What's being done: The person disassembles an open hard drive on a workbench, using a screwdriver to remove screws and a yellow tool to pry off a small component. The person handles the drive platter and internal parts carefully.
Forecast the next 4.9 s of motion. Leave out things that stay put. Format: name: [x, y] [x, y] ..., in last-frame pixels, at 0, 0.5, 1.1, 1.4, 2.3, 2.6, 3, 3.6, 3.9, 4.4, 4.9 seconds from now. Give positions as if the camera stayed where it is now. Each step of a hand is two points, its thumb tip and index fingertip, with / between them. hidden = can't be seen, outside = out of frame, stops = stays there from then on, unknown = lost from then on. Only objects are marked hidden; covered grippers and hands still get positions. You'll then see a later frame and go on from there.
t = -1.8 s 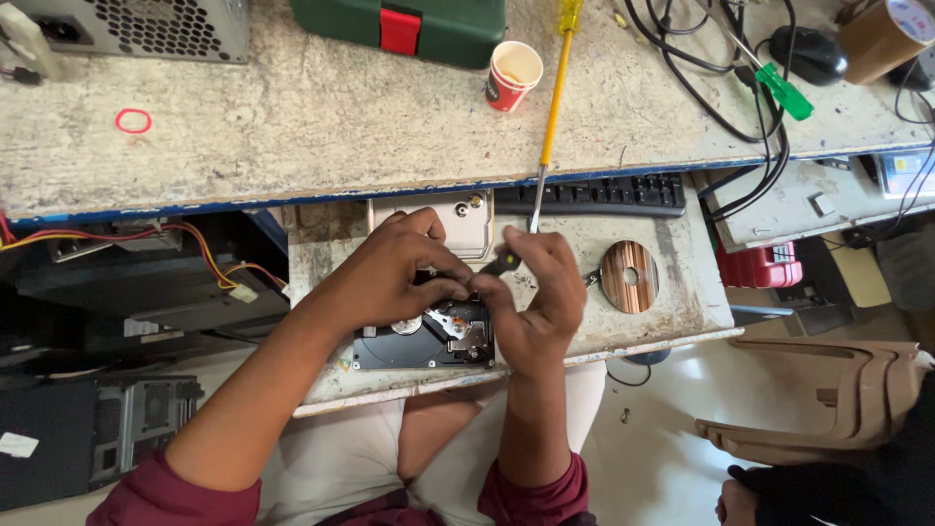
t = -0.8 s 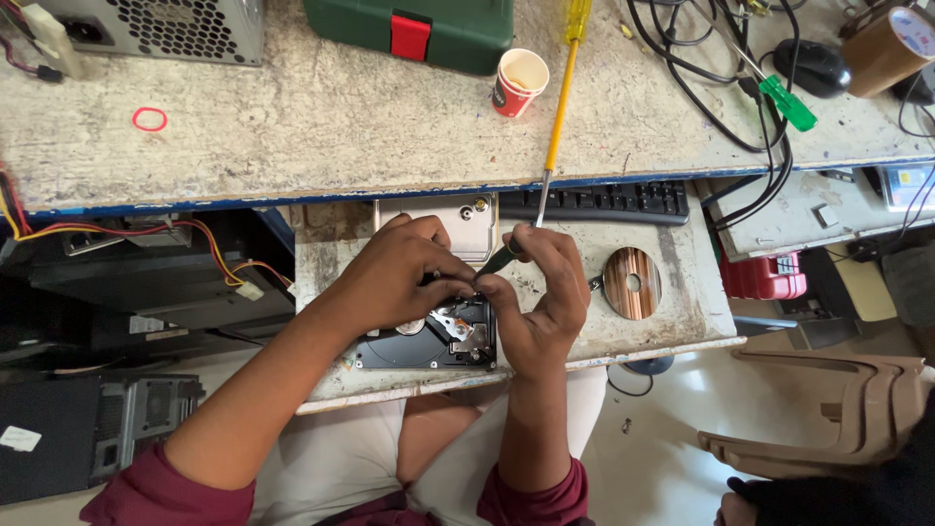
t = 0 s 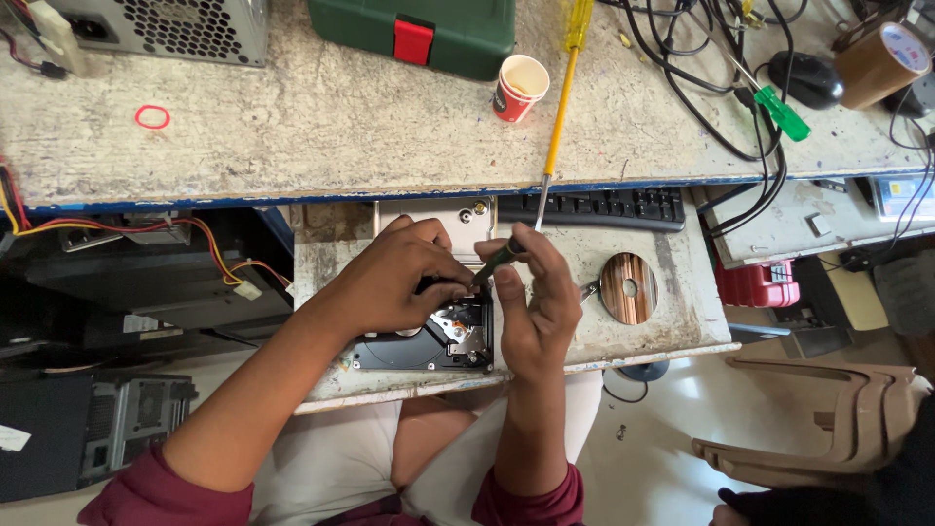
small black and green screwdriver: [498, 260] [494, 265] [496, 263] [497, 258] [511, 261] [508, 263] [509, 266] [508, 270] [498, 280] [531, 283] [551, 277]
left hand: [458, 304]/[470, 288] [458, 307]/[469, 293] [460, 309]/[470, 296] [458, 306]/[473, 292] [434, 268]/[464, 246] [434, 269]/[462, 245] [437, 271]/[462, 246] [438, 271]/[462, 248] [438, 272]/[461, 249] [442, 304]/[462, 286] [448, 318]/[455, 302]
right hand: [489, 266]/[517, 227] [475, 278]/[512, 237] [491, 276]/[511, 236] [505, 270]/[520, 226] [525, 262]/[549, 223] [520, 261]/[543, 223] [486, 272]/[530, 241] [507, 270]/[527, 242] [482, 286]/[508, 256] [555, 280]/[567, 248] [576, 273]/[600, 241]

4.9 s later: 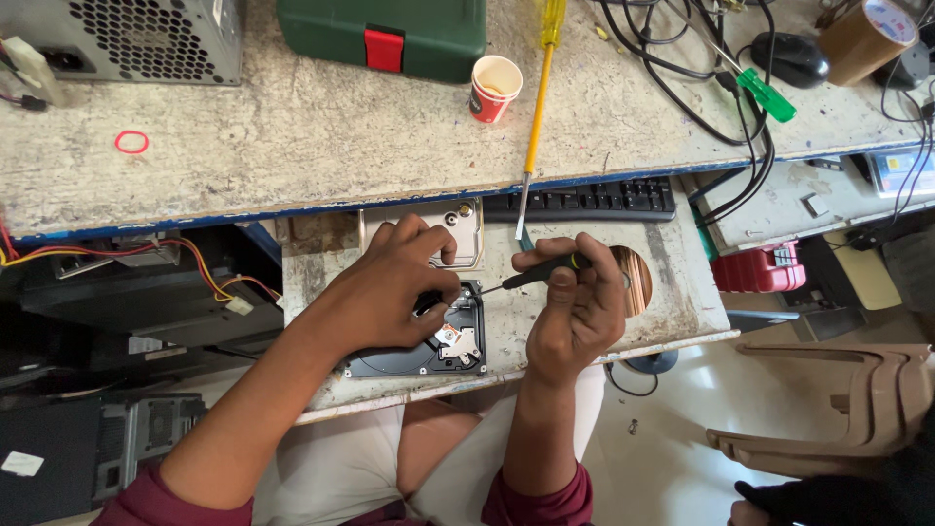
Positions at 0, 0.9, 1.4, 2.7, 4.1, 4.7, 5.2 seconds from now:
small black and green screwdriver: [535, 273] [574, 265] [531, 267] [507, 269] [642, 292] [641, 294] [618, 292]
left hand: [438, 320]/[444, 303] [452, 301]/[484, 279] [431, 280]/[455, 262] [449, 301]/[455, 283] [469, 307]/[464, 303] [469, 305]/[463, 305] [448, 289]/[472, 276]
right hand: [560, 267]/[582, 234] [615, 263]/[645, 239] [558, 258]/[574, 234] [527, 257]/[536, 235] [696, 292]/[725, 271] [695, 293]/[724, 272] [666, 287]/[689, 268]

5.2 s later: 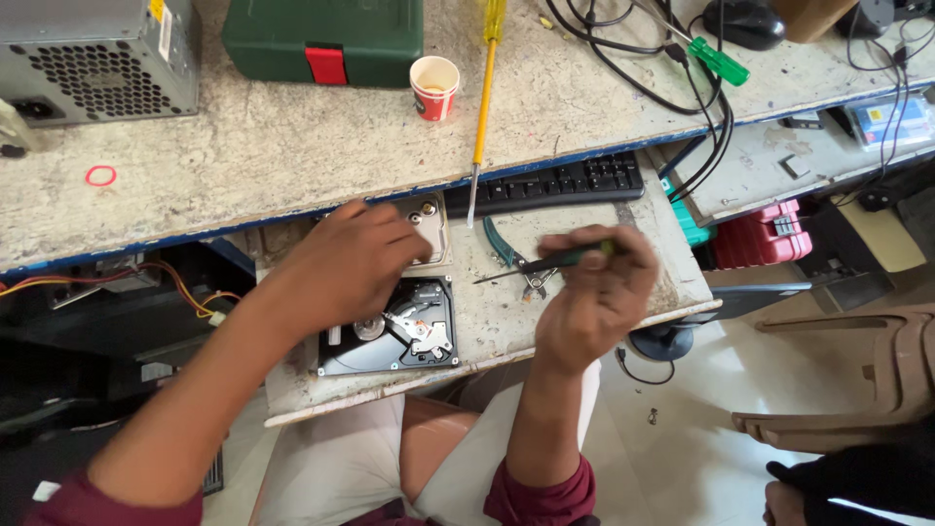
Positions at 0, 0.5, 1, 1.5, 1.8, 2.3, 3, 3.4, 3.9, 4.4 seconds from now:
small black and green screwdriver: [549, 263] [480, 267] [442, 255] [432, 245] [458, 233] [439, 249] [430, 253] [416, 249] [405, 246] [406, 249]
left hand: [395, 279]/[418, 264] [341, 325]/[337, 283] [299, 298]/[298, 266] [298, 299]/[292, 263] [307, 300]/[298, 261] [312, 303]/[306, 267] [316, 304]/[312, 267] [313, 304]/[310, 268] [318, 302]/[317, 274] [319, 304]/[318, 278]
right hand: [593, 252]/[614, 231] [436, 298]/[438, 282] [393, 282]/[408, 278] [397, 279]/[407, 272] [433, 278]/[437, 266] [414, 281]/[409, 269] [402, 282]/[403, 272] [389, 282]/[391, 274] stops

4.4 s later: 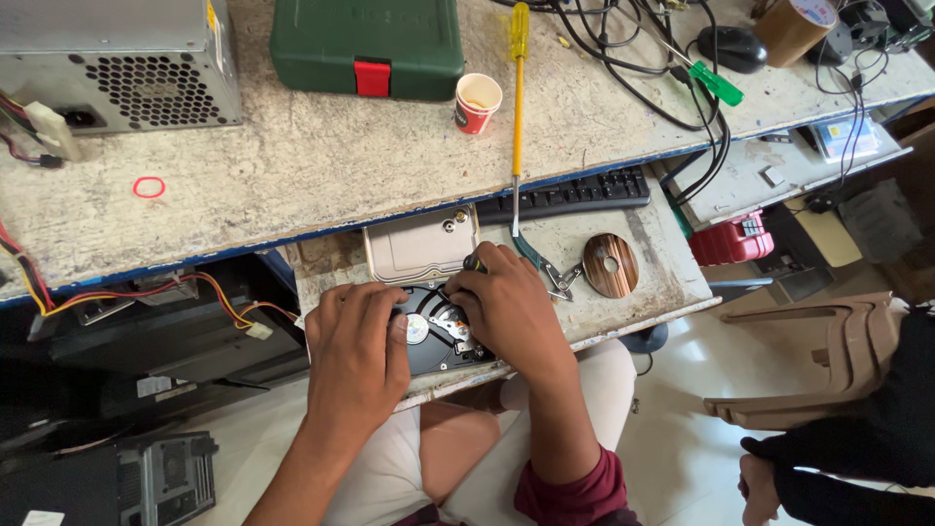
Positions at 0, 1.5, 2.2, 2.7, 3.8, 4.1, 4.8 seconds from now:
small black and green screwdriver: [473, 264] [472, 270] [534, 263] [591, 268] [507, 248] [506, 249] [500, 252]
left hand: [403, 321]/[401, 295] [405, 322]/[404, 296] [415, 326]/[409, 301] [454, 373]/[427, 288] [450, 381]/[421, 287] stops
right hand: [458, 297]/[454, 290] [464, 303]/[448, 292] [519, 302]/[509, 291] [574, 300]/[550, 256] [489, 246]/[514, 205] [478, 246]/[518, 202] [481, 247]/[487, 226]

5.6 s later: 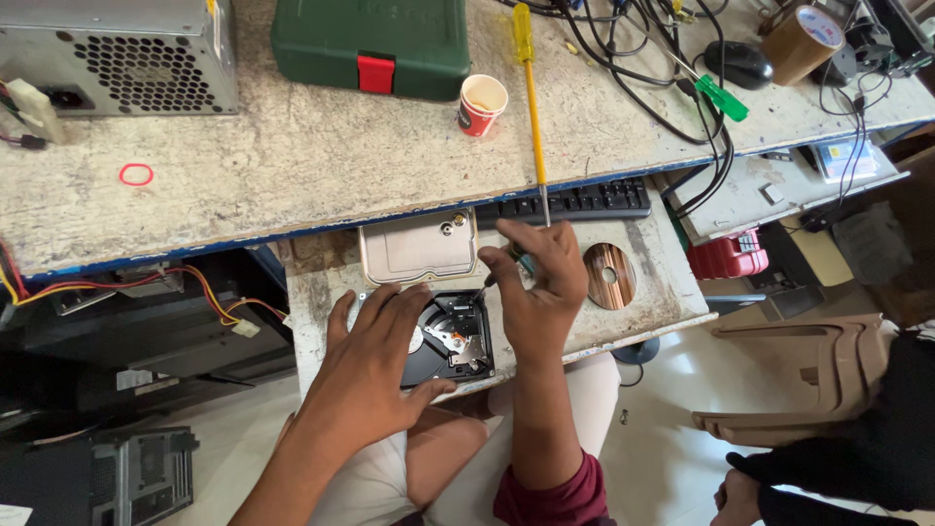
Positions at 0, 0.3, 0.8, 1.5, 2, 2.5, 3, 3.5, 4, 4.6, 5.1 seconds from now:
small black and green screwdriver: [511, 260] [501, 265] [511, 260] [510, 263] [517, 266] [518, 265] [509, 276] [506, 285] [604, 272] [576, 276] [492, 275]
left hand: [448, 391]/[425, 293] [449, 390]/[426, 295] [451, 392]/[428, 295] [452, 391]/[428, 294] [453, 392]/[434, 293] [465, 363]/[450, 310] [476, 314]/[469, 304] [470, 303]/[465, 309] [496, 308]/[492, 302] [396, 315]/[397, 287] [393, 322]/[398, 288]
right hand: [483, 248]/[501, 221] [489, 262]/[495, 235] [519, 246]/[517, 223] [516, 260]/[517, 227] [486, 271]/[512, 226] [501, 273]/[513, 233] [516, 276]/[516, 252] [520, 281]/[515, 274] [643, 272]/[656, 258] [566, 265]/[556, 246] [472, 322]/[472, 305]

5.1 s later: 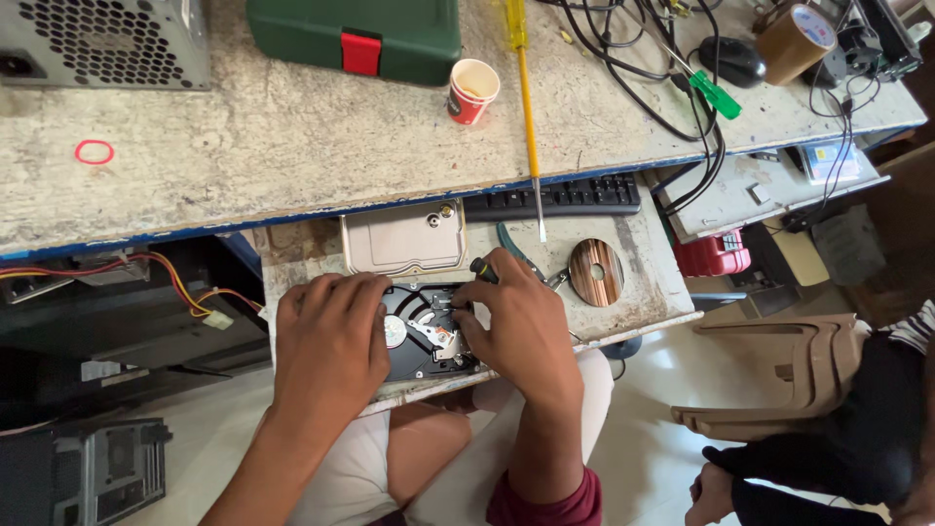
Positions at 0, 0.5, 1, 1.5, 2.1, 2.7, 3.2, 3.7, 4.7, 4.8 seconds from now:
small black and green screwdriver: [484, 270] [474, 275] [480, 269] [478, 276] [469, 279] [476, 284] [475, 282] [472, 282] [599, 288] [567, 289]
left hand: [378, 316]/[385, 281] [379, 315]/[385, 282] [377, 318]/[385, 281] [377, 322]/[386, 281] [380, 331]/[386, 287] [388, 325]/[390, 289] [464, 390]/[436, 290] [470, 386]/[433, 286] stops
right hand: [461, 318]/[461, 301] [467, 320]/[459, 307] [471, 302]/[454, 290] [465, 318]/[461, 303] [463, 317]/[462, 307] [464, 322]/[461, 305] [465, 315]/[459, 304] [462, 318]/[455, 307] [600, 295]/[624, 253] [592, 291]/[600, 268]

